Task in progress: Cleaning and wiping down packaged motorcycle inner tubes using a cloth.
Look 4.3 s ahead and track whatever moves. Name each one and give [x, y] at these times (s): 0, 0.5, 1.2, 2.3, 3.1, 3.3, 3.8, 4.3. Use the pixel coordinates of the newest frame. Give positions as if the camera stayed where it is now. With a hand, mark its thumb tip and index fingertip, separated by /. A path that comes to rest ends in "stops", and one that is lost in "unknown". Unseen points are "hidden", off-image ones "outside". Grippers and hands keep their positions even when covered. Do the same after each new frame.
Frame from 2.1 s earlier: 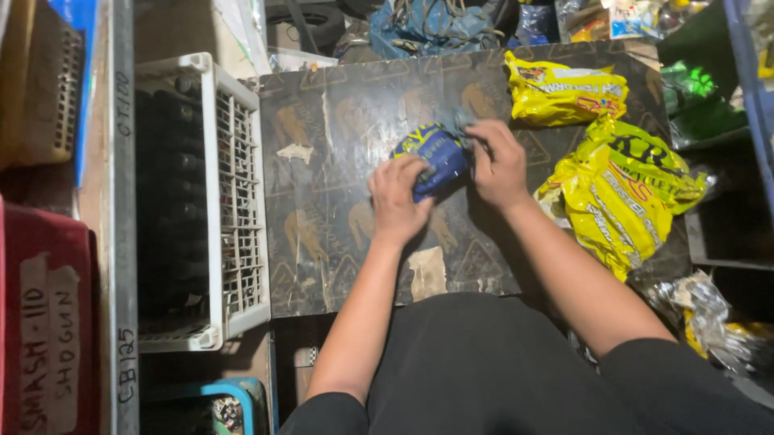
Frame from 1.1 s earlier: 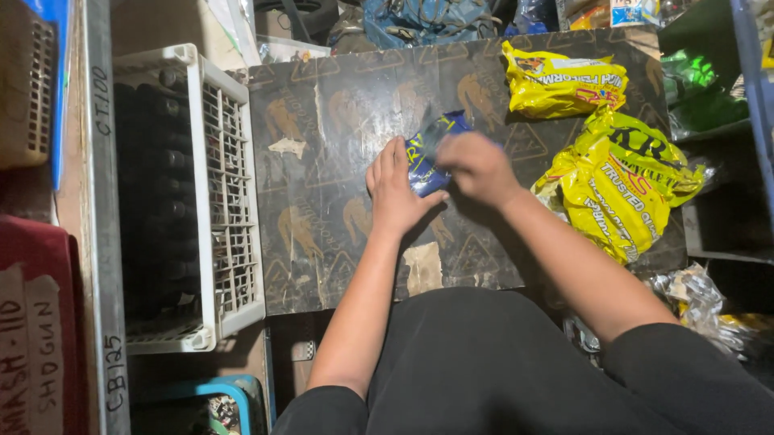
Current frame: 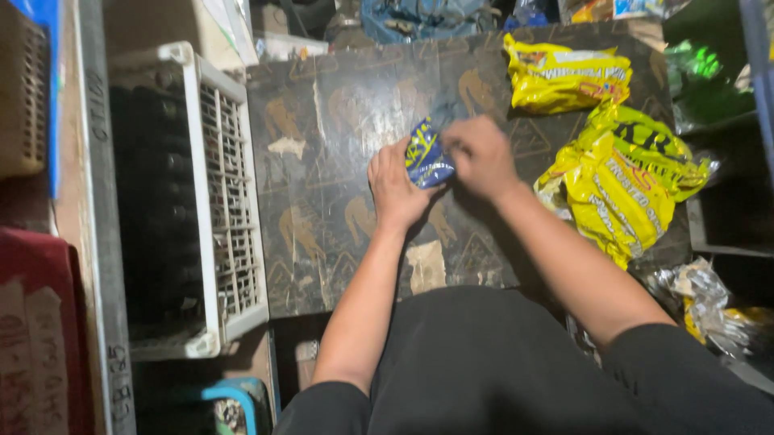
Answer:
gray cloth: [445, 118] [435, 130] [453, 122] [425, 126] [442, 125] [430, 123] [436, 125] [446, 120]
right hand: [454, 142]/[445, 141] [447, 162]/[440, 163] [453, 141]/[449, 135] [438, 150]/[425, 139] [439, 144]/[435, 133] [429, 153]/[424, 140] [434, 156]/[427, 143] [443, 145]/[441, 130]

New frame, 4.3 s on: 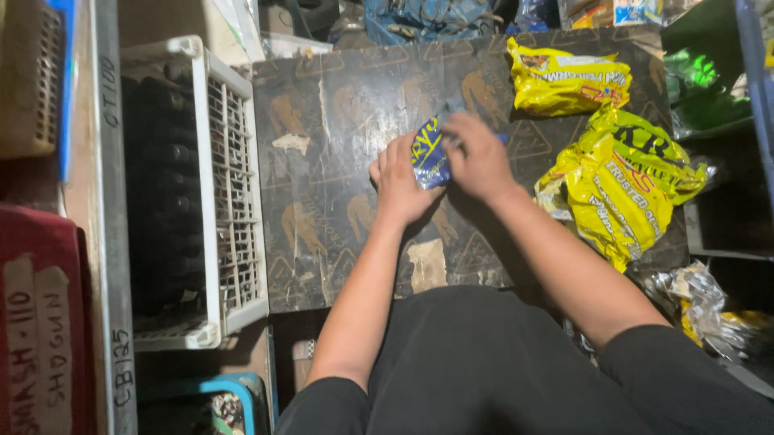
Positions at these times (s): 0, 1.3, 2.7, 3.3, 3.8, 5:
gray cloth: [450, 118] [464, 103] [435, 109] [440, 114] [405, 147] [433, 120]
left hand: [439, 185]/[417, 132] [439, 188]/[406, 135] [430, 197]/[397, 148] [437, 197]/[401, 144] [425, 190]/[397, 148] [454, 201]/[426, 156]
right hand: [447, 143]/[445, 128] [456, 129]/[445, 117] [443, 141]/[427, 121] [443, 134]/[437, 115] [424, 179]/[398, 166] [445, 144]/[434, 131]

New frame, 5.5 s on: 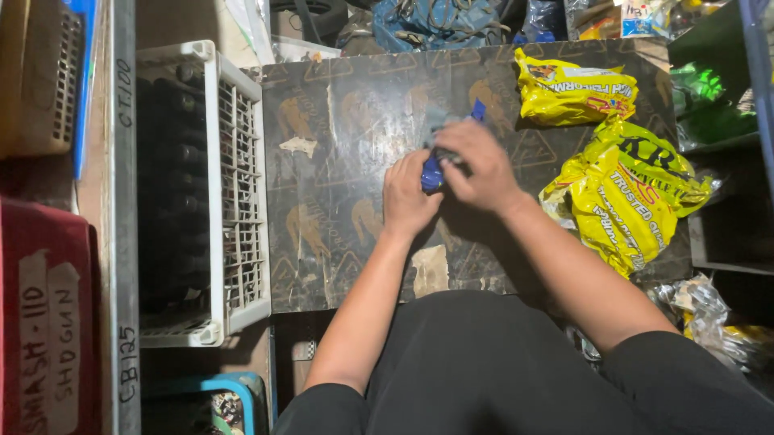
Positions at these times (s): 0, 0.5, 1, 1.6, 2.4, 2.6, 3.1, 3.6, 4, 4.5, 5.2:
blue inner tube package: [440, 162] [445, 165] [457, 155] [444, 162] [457, 156] [462, 136] [448, 161] [458, 146] [455, 142] [445, 163] [456, 137]
gray cloth: [439, 130] [454, 159] [473, 116] [457, 135] [471, 120] [448, 149] [458, 124] [433, 153] [432, 141] [452, 133] [423, 149]
left hand: [438, 191]/[432, 154] [445, 193]/[435, 158] [469, 185]/[437, 158] [457, 183]/[432, 158] [465, 182]/[441, 155] [464, 179]/[436, 159] [447, 193]/[432, 162] [442, 191]/[426, 164] [443, 189]/[424, 158] [449, 193]/[428, 162] [434, 184]/[423, 163]
right hand: [440, 157]/[434, 140] [442, 161]/[440, 146] [471, 130]/[473, 119] [451, 143]/[449, 133] [473, 137]/[459, 130] [461, 165]/[443, 157] [474, 138]/[454, 125] [453, 180]/[426, 164] [452, 174]/[430, 161] [459, 168]/[444, 140] [440, 183]/[425, 176]

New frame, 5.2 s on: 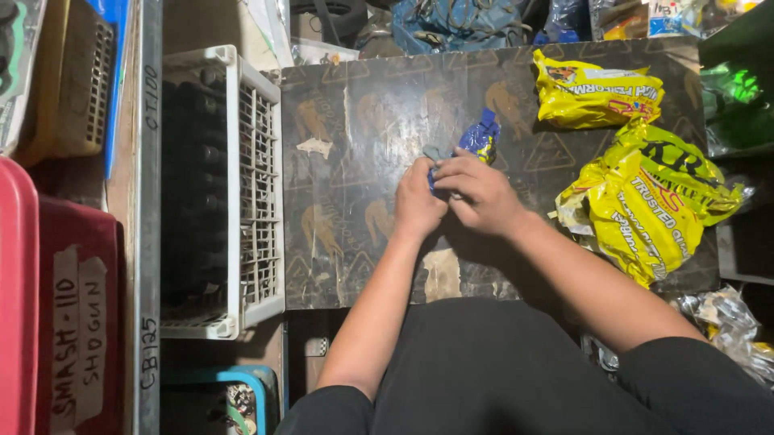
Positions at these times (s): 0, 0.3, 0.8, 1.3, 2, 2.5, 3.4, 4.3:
blue inner tube package: [469, 147] [454, 170] [461, 165] [462, 154] [472, 142] [456, 169] [460, 168] [453, 170]
gray cloth: [435, 160] [459, 131] [495, 117] [456, 166] [441, 173] [465, 152] [493, 120] [490, 133]
left hand: [446, 194]/[435, 172] [460, 198]/[439, 168] [465, 200]/[438, 168] [460, 200]/[437, 166] [448, 195]/[435, 171] [461, 198]/[440, 167] [462, 203]/[439, 171] [451, 171]/[427, 167]
right hand: [451, 193]/[437, 186] [472, 157]/[453, 142] [498, 126]/[504, 86] [474, 191]/[459, 164] [453, 189]/[440, 161] [486, 171]/[468, 151] [504, 147]/[488, 123] [500, 149]/[489, 121]

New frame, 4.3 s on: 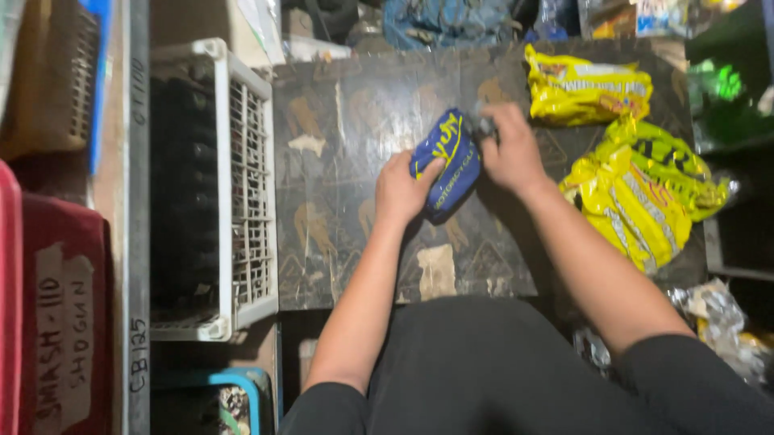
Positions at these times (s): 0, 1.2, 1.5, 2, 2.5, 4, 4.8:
blue inner tube package: [445, 163] [442, 153] [440, 159] [450, 145] [446, 158] [442, 151] [448, 142]
gray cloth: [481, 126] [442, 144] [446, 139] [430, 174] [477, 140] [442, 151] [436, 156]
left hand: [444, 164]/[419, 161] [451, 198]/[418, 146] [454, 201]/[408, 150] [449, 200]/[409, 152] [452, 201]/[417, 151] [450, 199]/[415, 151] [445, 197]/[415, 150]
right hand: [492, 141]/[481, 114] [460, 159]/[441, 144] [460, 156]/[443, 138] [460, 186]/[433, 183] [490, 159]/[473, 144] [446, 162]/[442, 160] [438, 169]/[431, 164]

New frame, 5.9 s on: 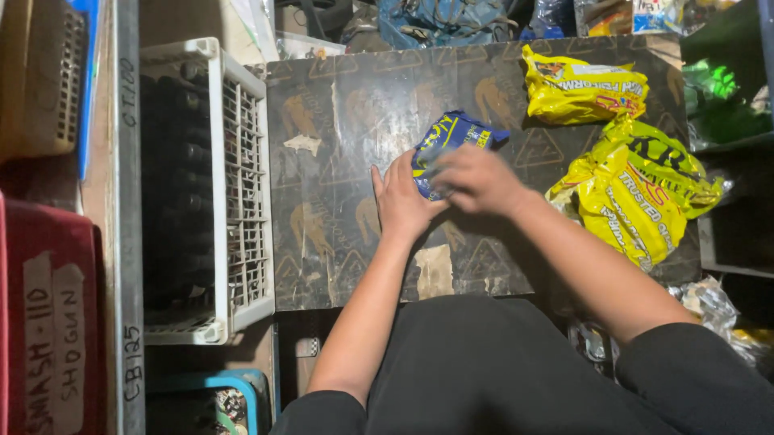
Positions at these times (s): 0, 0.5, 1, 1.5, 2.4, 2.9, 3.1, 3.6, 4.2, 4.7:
blue inner tube package: [450, 143] [440, 158] [450, 143] [453, 142] [440, 153] [440, 152] [440, 152] [455, 153] [428, 137] [447, 142]
gray cloth: [435, 167] [463, 129] [426, 165] [427, 167] [441, 133] [445, 147] [483, 110] [494, 105] [478, 116] [444, 135]
left hand: [450, 203]/[414, 151] [450, 211]/[417, 149] [445, 206]/[414, 152] [446, 204]/[415, 152] [448, 208]/[413, 149] [451, 211]/[405, 149] [445, 185]/[403, 155] [455, 190]/[428, 169] [442, 186]/[451, 172] [450, 191]/[405, 144]
right hand: [441, 192]/[436, 184] [474, 160]/[454, 139] [444, 195]/[433, 184] [440, 198]/[426, 183] [443, 156]/[432, 137] [450, 174]/[439, 154] [477, 135]/[471, 115] [484, 122]/[486, 106] [463, 137]/[463, 119] [450, 162]/[433, 145]

